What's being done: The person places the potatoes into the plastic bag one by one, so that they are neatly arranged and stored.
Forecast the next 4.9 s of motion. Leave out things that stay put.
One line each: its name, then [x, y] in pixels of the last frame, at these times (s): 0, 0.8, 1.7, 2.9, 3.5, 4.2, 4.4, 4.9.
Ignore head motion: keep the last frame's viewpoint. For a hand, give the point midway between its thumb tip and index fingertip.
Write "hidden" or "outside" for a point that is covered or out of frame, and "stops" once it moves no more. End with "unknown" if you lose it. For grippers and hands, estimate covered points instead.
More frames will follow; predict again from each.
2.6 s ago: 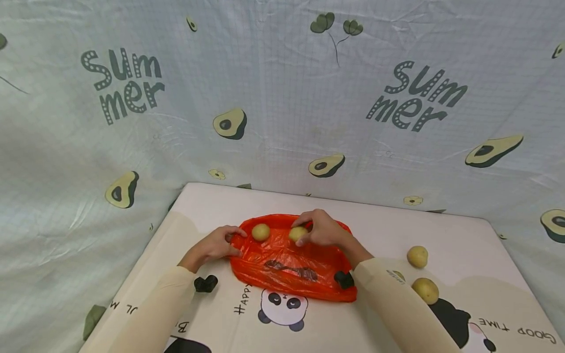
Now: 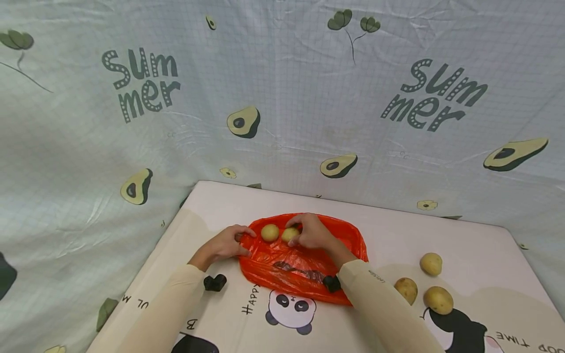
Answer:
right hand: [283, 237] [282, 236] [281, 237] [285, 236] [297, 233] [306, 234] [309, 234] [318, 232]

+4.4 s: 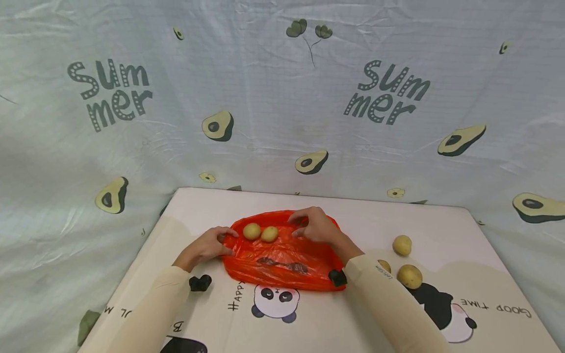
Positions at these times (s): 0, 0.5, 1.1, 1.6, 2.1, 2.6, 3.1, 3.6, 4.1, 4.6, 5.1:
right hand: [287, 229] [296, 227] [307, 226] [314, 227] [324, 227] [334, 230] [347, 229] [360, 230] [372, 231] [381, 233] [388, 234]

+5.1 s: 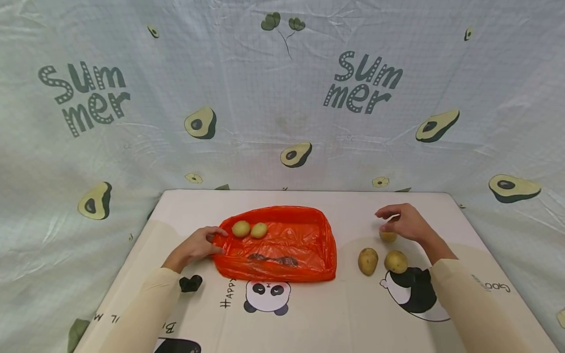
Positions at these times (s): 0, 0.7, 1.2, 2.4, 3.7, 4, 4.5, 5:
round yellow potato: [388, 233] [388, 233] [388, 233] [387, 232] [369, 225] [365, 224] [355, 223] [350, 222]
right hand: [374, 222] [383, 228] [382, 232] [381, 231] [365, 225] [359, 224] [351, 223] [344, 223]

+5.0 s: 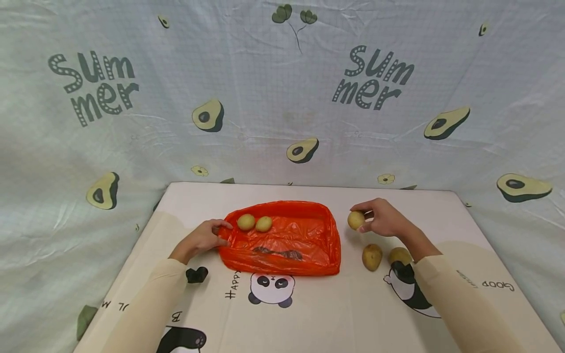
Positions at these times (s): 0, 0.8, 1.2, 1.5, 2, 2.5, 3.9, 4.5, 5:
round yellow potato: [356, 220] [344, 223] [338, 222] [334, 220] [328, 220] [322, 221] [304, 222] [298, 222] [296, 223]
right hand: [349, 220] [338, 223] [330, 222] [327, 221] [321, 221] [314, 222] [297, 224] [292, 225] [289, 225]

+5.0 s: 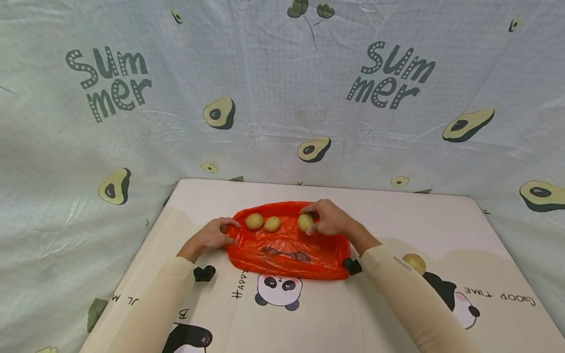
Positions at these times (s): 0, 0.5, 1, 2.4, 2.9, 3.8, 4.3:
round yellow potato: [306, 223] [302, 222] [298, 224] [291, 224] stops
right hand: [300, 224] [296, 224] [291, 224] [284, 224] stops

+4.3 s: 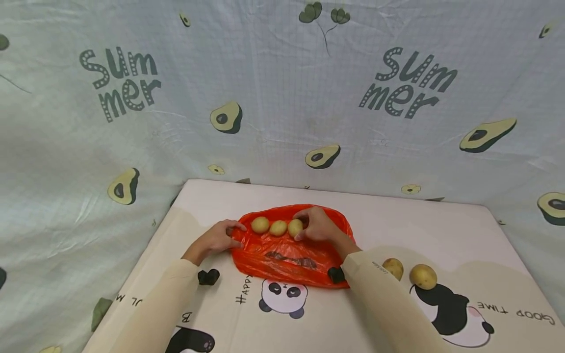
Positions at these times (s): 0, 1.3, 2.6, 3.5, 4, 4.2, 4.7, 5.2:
right hand: [289, 227] [305, 229] [347, 241] [362, 249] [369, 252] [373, 254] [380, 258] [387, 263]

